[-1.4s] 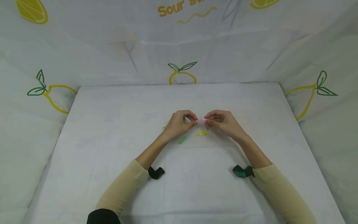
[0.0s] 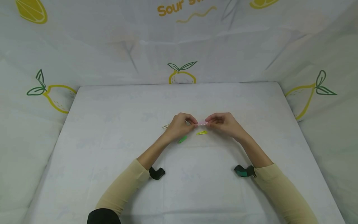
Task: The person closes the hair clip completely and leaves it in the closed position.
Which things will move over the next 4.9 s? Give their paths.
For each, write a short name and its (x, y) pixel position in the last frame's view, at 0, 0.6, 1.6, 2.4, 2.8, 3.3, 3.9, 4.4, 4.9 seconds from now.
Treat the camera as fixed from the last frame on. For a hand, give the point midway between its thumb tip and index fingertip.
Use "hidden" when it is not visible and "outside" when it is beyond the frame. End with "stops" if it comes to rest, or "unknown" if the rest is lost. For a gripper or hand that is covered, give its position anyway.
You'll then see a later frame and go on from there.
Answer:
left hand: (201, 125) (200, 127) (201, 129) (200, 130) (201, 130) (201, 129) (198, 129) (195, 131) (191, 135)
right hand: (212, 124) (211, 126) (210, 128) (210, 128) (210, 127) (210, 127) (209, 127) (206, 128) (199, 131)

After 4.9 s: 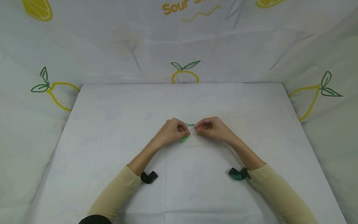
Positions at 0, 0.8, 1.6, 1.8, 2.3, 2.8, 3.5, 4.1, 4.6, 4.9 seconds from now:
left hand: (193, 134) (186, 141) (185, 144) (185, 144) (184, 145) (184, 146) (185, 143) (185, 139) stops
right hand: (201, 131) (193, 135) (190, 138) (190, 139) (192, 142) (193, 145) (195, 141) (193, 137) stops

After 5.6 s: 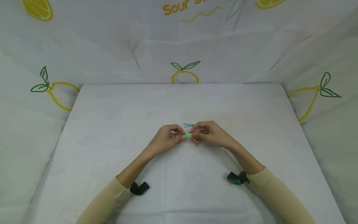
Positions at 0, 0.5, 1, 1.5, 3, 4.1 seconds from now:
right hand: (196, 135) (198, 135) (200, 137) stops

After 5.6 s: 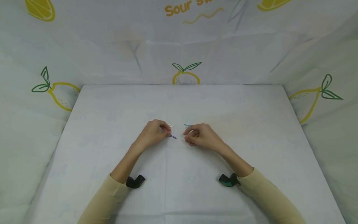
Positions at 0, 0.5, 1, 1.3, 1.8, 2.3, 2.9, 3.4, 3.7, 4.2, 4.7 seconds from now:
purple hair clip: (172, 136) (172, 136) (172, 136) (172, 136) (172, 137) (172, 137) (173, 137) (175, 133) (177, 132) stops
right hand: (190, 139) (185, 139) (180, 140) (180, 140) (180, 141) (180, 141) (182, 140) (184, 136) (184, 134) stops

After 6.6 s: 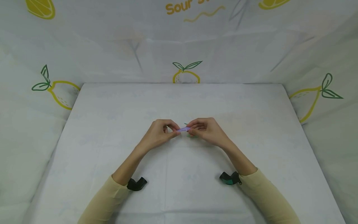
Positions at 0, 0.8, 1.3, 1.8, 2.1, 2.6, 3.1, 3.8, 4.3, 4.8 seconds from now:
purple hair clip: (184, 129) (188, 128) (191, 127) stops
left hand: (183, 133) (186, 131) (188, 131) stops
right hand: (193, 130) (197, 129) (200, 129) stops

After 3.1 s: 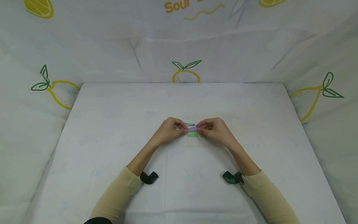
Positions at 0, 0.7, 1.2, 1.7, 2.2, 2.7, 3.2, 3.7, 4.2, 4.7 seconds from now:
left hand: (191, 131) (190, 131) (190, 131) (190, 131) (191, 131) (190, 130) (189, 127) (190, 125) stops

